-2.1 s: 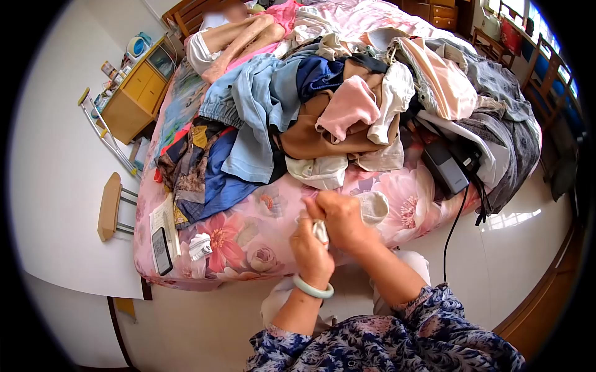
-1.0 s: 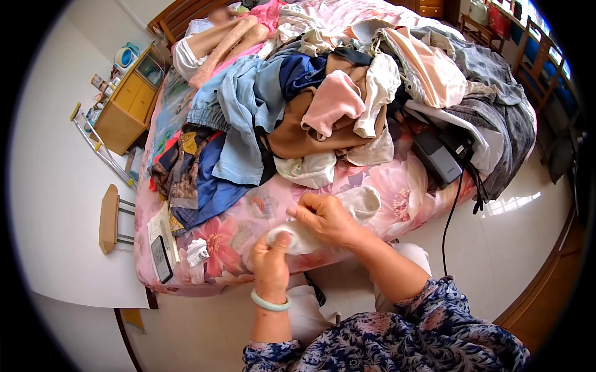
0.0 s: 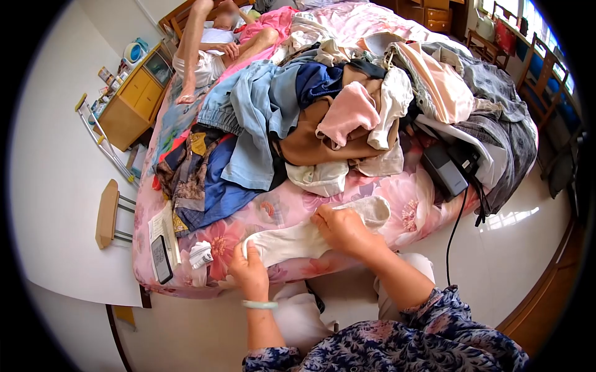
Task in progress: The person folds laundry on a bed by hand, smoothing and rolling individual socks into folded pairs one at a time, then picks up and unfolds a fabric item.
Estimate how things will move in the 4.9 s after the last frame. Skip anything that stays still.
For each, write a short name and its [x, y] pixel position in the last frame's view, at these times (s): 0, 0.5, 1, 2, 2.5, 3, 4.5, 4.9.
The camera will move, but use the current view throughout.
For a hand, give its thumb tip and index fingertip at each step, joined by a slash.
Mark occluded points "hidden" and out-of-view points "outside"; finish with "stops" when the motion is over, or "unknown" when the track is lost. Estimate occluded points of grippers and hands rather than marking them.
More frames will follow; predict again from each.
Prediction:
white sock with orange toe stripe: [291, 242] [289, 238] [280, 238] [269, 237] stops
white sock with black lettering: [331, 52] [331, 52] [331, 52] [331, 52] [325, 52] [289, 200] [299, 234] [296, 241]
left hand: [250, 243]/[252, 244] [307, 248]/[304, 237] [312, 243]/[308, 228] [325, 261]/[306, 233] [326, 229]/[310, 201] [292, 226]/[270, 194] [295, 223]/[289, 223] [281, 223]/[274, 222]
right hand: [316, 218]/[323, 218] [327, 216]/[329, 212] [316, 219]/[324, 215] [340, 104]/[342, 104] [336, 50]/[333, 49] [307, 174]/[302, 177] [309, 218]/[302, 202] [309, 223]/[305, 214]

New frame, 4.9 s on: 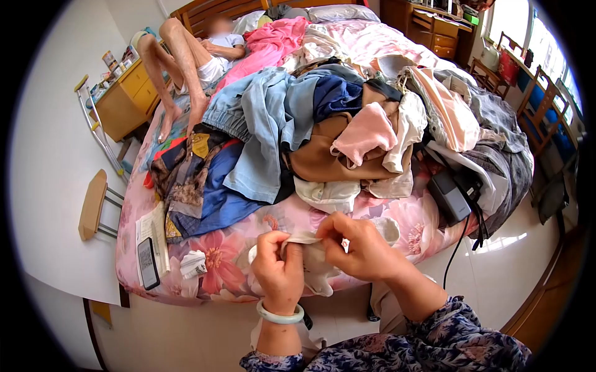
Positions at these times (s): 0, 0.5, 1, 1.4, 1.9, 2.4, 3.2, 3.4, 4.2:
white sock with black lettering: [314, 261] [347, 243] [333, 252] [343, 257] [326, 250] [335, 262] [349, 238] [355, 234] [307, 228]
left hand: [295, 241]/[289, 240] [345, 244]/[341, 243] [297, 229]/[321, 240] [330, 238]/[347, 236] [313, 237]/[324, 241] [293, 228]/[319, 246] [338, 249]/[347, 232] [341, 249]/[347, 230] [283, 227]/[290, 229]
right hand: [329, 243]/[325, 234] [355, 200]/[353, 213] [334, 207]/[344, 228] [327, 221]/[346, 231] [307, 259]/[329, 265] [334, 206]/[337, 225] [368, 183]/[354, 178] [357, 192]/[354, 185] [337, 208]/[318, 205]

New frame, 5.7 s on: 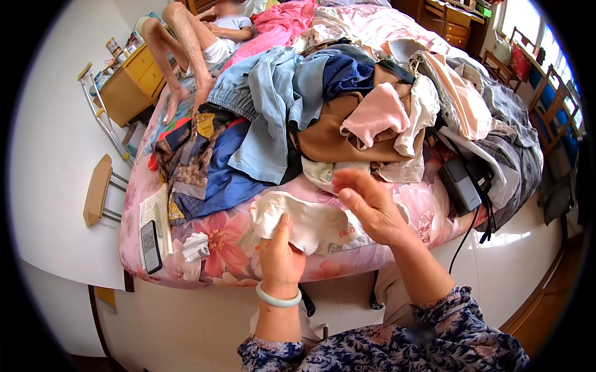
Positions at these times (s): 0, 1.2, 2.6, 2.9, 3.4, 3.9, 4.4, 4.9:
white sock with orange toe stripe: [281, 236] [281, 236] [295, 211] [298, 204] [320, 253] [322, 242] [308, 224] [295, 230]
white sock with black lettering: [298, 220] [302, 233] [316, 246] [318, 243] [310, 245] [317, 223] [305, 213] [289, 225]
left hand: [285, 215]/[286, 196] [265, 242]/[255, 229] [301, 245]/[297, 215] [308, 230]/[312, 223] [295, 236]/[305, 220] [318, 235]/[314, 210] [306, 224]/[299, 210] [286, 221]/[286, 214]
right hand: [341, 192]/[338, 171] [329, 217]/[333, 209] [312, 236]/[307, 230] [323, 219]/[313, 217] [333, 225]/[320, 231] [344, 210]/[326, 213] [321, 229]/[311, 216] [330, 228]/[306, 221]

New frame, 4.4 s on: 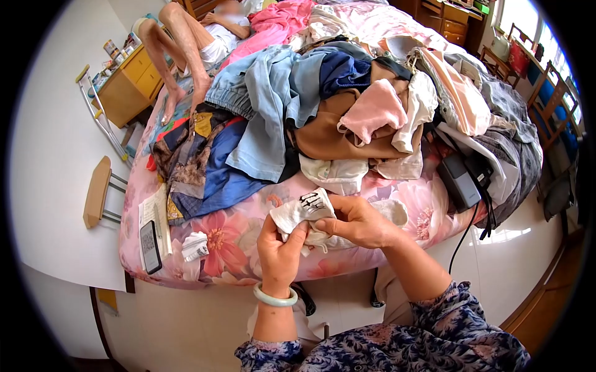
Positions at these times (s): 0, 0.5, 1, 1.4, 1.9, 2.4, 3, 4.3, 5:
white sock with orange toe stripe: [305, 221] [291, 228] [296, 219] [306, 216] [325, 229] [314, 233] [319, 226] [314, 223] [308, 217]
white sock with black lettering: [303, 211] [285, 223] [292, 217] [305, 214] [324, 229] [312, 229] [316, 222] [313, 223] [305, 214]
left hand: [304, 222]/[296, 208] [284, 219]/[284, 212] [300, 222]/[283, 200] [305, 228]/[276, 198] [316, 236]/[314, 223] [309, 246]/[306, 225] [318, 229]/[310, 207] [298, 243]/[293, 226] [273, 218]/[266, 215]
right hand: [318, 226]/[308, 213] [328, 225]/[303, 219] [327, 228]/[310, 215] [319, 225]/[315, 205] [323, 222]/[315, 204] [329, 216]/[316, 212] [333, 201]/[329, 203] [323, 216]/[313, 204] [325, 198]/[318, 193]

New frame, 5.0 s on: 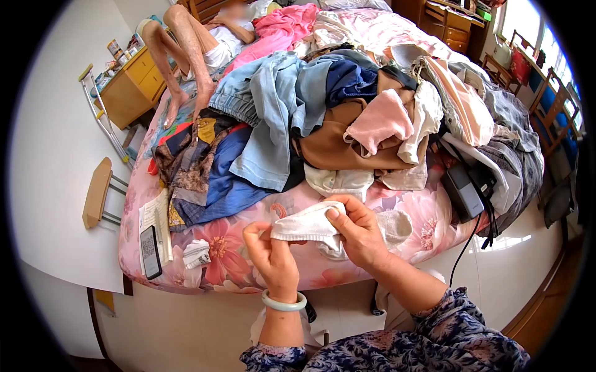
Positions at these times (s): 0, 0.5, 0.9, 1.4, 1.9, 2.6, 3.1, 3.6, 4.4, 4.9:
white sock with orange toe stripe: [315, 229] [298, 220] [285, 231] [203, 239] [211, 236] [202, 237] stops
white sock with black lettering: [312, 226] [298, 218] [285, 229] [203, 239] [211, 236] [202, 237] stops
white ankle sock with brown print: [392, 227] [392, 227] [392, 227] [392, 227] [392, 227] [392, 227] [370, 241] [353, 241] [339, 244] [339, 244]
long white sock: [425, 116] [425, 116] [425, 116] [425, 116] [425, 116] [425, 116] [425, 116] [425, 116] [400, 155] [373, 176]
left hand: [279, 228]/[272, 225] [297, 228]/[288, 215] [286, 240]/[274, 219] [199, 247]/[188, 231] [214, 250]/[207, 234] [350, 232]/[333, 216] [333, 237]/[323, 235] [322, 233]/[312, 226] [349, 227]/[315, 196] [330, 216]/[335, 206]
right hand: [332, 210]/[324, 205] [316, 225]/[316, 210] [311, 231]/[306, 234] [407, 162]/[395, 162] [429, 157]/[418, 158] [389, 201]/[393, 193] [376, 226]/[380, 216] [449, 149]/[445, 143] [379, 182]/[378, 178] [368, 209]/[363, 192]

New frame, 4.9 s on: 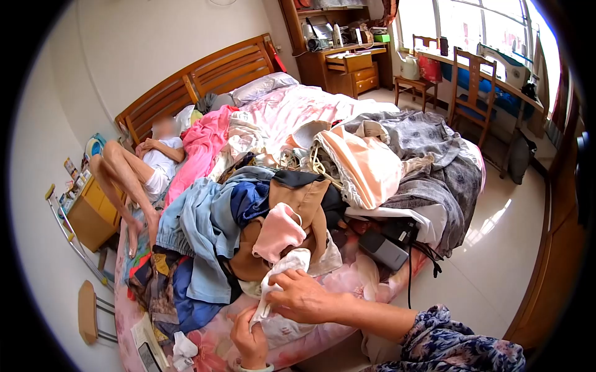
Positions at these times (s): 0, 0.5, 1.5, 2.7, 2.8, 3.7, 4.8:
long white sock: [281, 279] [269, 288] [236, 303] [209, 300] [216, 299] [218, 300] [225, 301]
white ankle sock with brown print and pink trim: [416, 166] [416, 166] hidden [248, 318] [250, 320] [250, 319] [280, 332]
left hand: [256, 318]/[256, 311] [230, 314]/[228, 309] [206, 308]/[207, 305] [210, 323]/[226, 297] [214, 318]/[224, 303] [217, 325]/[204, 311] [236, 333]/[231, 323]
right hand: [279, 308]/[269, 298] [267, 245]/[269, 240] [388, 118]/[399, 106] [252, 308]/[259, 320] [265, 311]/[267, 321] [273, 308]/[272, 311] [273, 318]/[271, 322]

